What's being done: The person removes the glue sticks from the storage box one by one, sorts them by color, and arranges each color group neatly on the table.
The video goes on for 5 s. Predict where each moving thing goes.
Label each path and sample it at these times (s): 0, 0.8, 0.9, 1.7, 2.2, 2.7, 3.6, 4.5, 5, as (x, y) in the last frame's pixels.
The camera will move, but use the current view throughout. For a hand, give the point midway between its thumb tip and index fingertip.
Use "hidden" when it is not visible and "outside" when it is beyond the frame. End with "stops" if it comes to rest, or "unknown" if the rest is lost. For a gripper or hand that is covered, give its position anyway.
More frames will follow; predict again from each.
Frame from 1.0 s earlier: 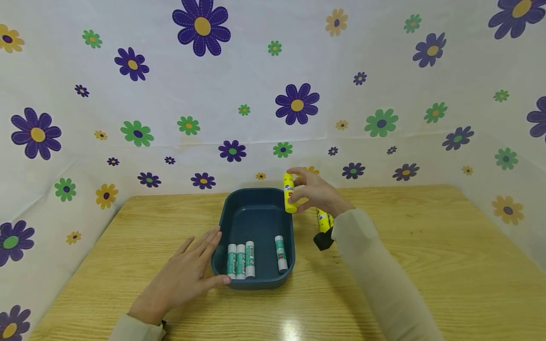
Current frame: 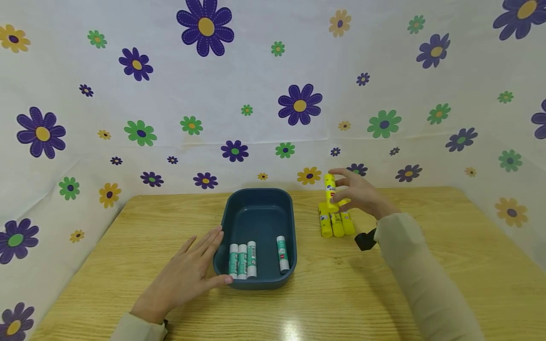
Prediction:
yellow glue stick: (331, 192) (356, 203) (359, 204) (361, 216) (356, 216) stops
right hand: (329, 185) (353, 194) (356, 196) (356, 208) (352, 209) (352, 192) (298, 195) (265, 216) (258, 228)

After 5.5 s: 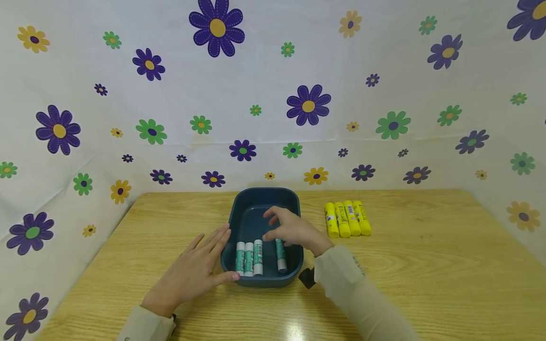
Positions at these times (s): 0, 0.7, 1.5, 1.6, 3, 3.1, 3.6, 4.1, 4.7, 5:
green and white glue stick: (281, 255) (268, 258) (263, 260) (262, 260) (287, 228) (290, 228) (305, 232) (322, 239) (334, 252) (340, 257)
right hand: (265, 226) (262, 240) (258, 255) (258, 255) (284, 216) (287, 215) (301, 218) (315, 226) (328, 240) (331, 245)

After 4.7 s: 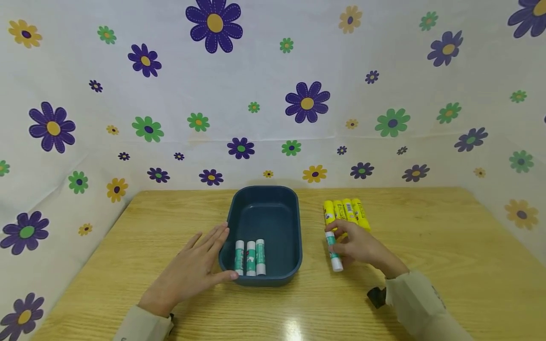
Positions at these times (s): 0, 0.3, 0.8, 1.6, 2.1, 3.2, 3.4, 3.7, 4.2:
green and white glue stick: (334, 251) (340, 257) (343, 257) (341, 257) stops
right hand: (326, 239) (330, 244) (331, 246) (331, 246) (336, 234) (275, 224) (268, 228) (263, 235) (260, 239)

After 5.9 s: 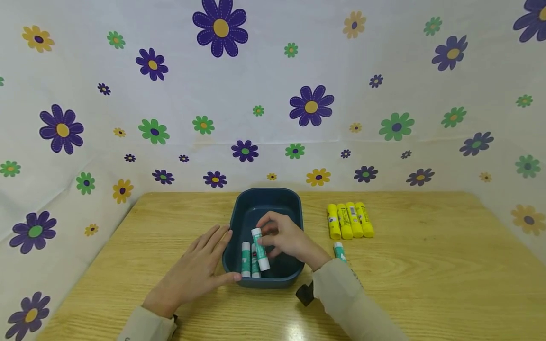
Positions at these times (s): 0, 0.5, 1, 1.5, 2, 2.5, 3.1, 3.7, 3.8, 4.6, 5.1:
green and white glue stick: (260, 249) (278, 233) (294, 228) (310, 230) (327, 237) (346, 244) (357, 259) stops
right hand: (259, 233) (276, 218) (291, 212) (307, 215) (324, 222) (341, 229) (351, 242) (349, 247) (348, 247) (348, 245) (350, 238)

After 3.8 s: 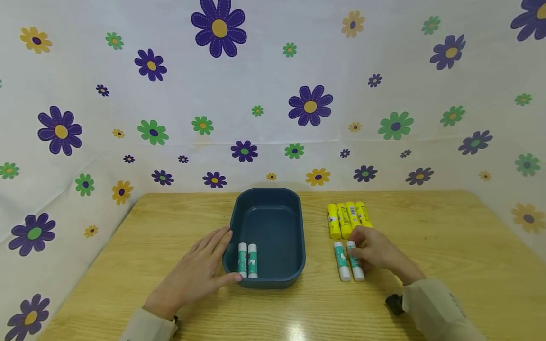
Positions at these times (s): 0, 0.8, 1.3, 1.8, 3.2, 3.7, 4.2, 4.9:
right hand: (348, 246) (348, 245) (350, 237) (319, 211) (256, 244) (255, 248) (253, 251) (250, 245)

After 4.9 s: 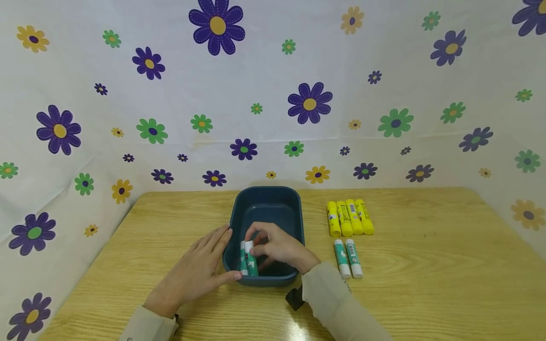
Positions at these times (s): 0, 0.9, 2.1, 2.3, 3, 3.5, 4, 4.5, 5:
green and white glue stick: (251, 259) (272, 236) (326, 231) (336, 234) (365, 246) (370, 256) (365, 258) stops
right hand: (250, 244) (272, 219) (323, 215) (332, 218) (358, 229) (362, 239) (356, 240) (357, 241) (346, 216)

